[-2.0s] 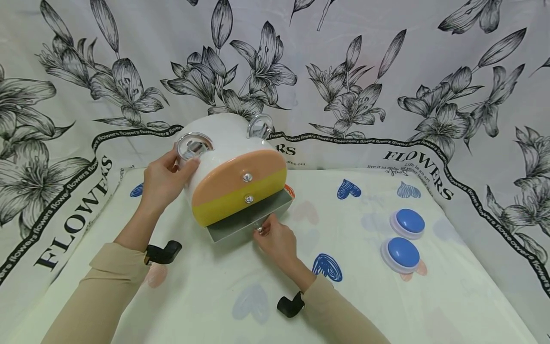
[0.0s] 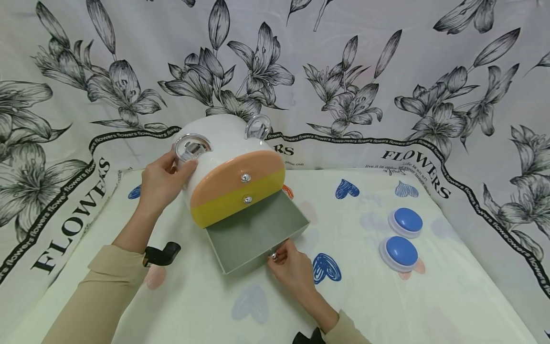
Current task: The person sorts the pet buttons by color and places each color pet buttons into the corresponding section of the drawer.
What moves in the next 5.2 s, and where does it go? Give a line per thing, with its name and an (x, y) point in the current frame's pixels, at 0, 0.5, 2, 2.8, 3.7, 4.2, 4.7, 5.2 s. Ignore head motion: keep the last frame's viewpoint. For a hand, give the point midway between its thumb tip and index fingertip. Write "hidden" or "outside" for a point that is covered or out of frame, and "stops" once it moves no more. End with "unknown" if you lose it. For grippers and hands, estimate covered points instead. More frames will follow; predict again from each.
blue pet button: (400, 252) (400, 252) (400, 252) (400, 252) (400, 252) (396, 247) (377, 225) (349, 212)
right hand: (267, 259) (270, 262) (345, 228) (404, 235) (400, 252) (397, 245) (376, 223) (346, 210)

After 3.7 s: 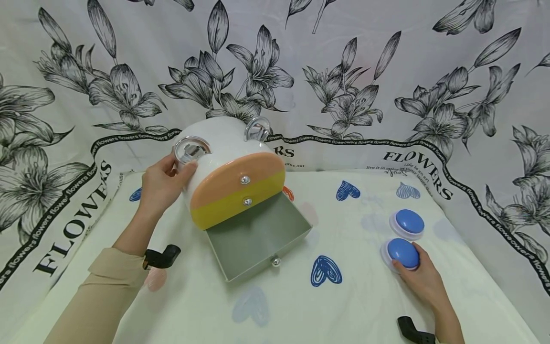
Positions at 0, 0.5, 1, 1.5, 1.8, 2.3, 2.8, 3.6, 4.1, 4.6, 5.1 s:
blue pet button: (400, 254) (397, 249) (377, 227) (349, 213) (329, 210) (298, 213) (270, 224) (251, 232) stops
right hand: (401, 254) (398, 247) (376, 225) (346, 212) (326, 209) (293, 212) (265, 223) (246, 230) (243, 231) (245, 229) (248, 226)

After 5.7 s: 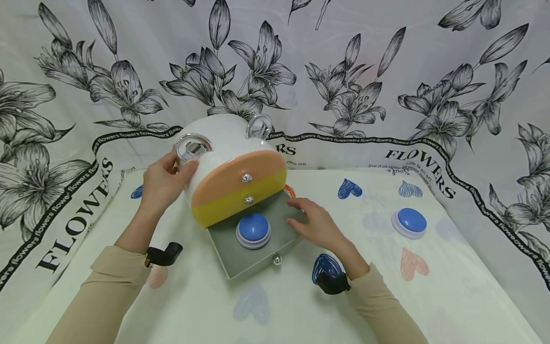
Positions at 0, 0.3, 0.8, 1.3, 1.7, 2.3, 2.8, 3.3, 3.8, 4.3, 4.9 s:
blue pet button: (409, 222) (409, 222) (409, 222) (409, 222) (409, 221) (409, 222) (405, 219) (385, 208) (357, 203) (327, 206) (294, 215)
right hand: (281, 213) (309, 205) (360, 197) (404, 202) (412, 213) (411, 220) (407, 216) (385, 205) (356, 201) (324, 204) (290, 212)

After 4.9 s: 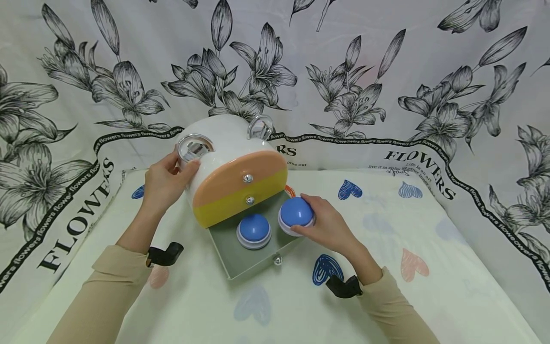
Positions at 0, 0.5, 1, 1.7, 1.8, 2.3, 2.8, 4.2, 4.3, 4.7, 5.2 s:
blue pet button: (296, 215) (286, 220) (281, 225) (275, 231) stops
right hand: (291, 212) (279, 217) (273, 224) (269, 230) (268, 231) (267, 233) (265, 229) (286, 247) (285, 252) (277, 264) (273, 264)

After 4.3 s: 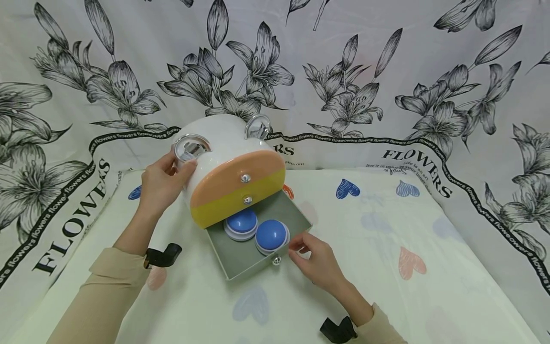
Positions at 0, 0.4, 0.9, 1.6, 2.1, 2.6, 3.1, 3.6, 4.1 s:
green drawer: (258, 236) (258, 236) (258, 237) (257, 236) (255, 232) (253, 228) (250, 223) (248, 220) (246, 218)
right hand: (283, 252) (275, 264) (271, 264) (270, 261) (265, 254) (260, 244) (253, 234) (248, 227) (245, 224)

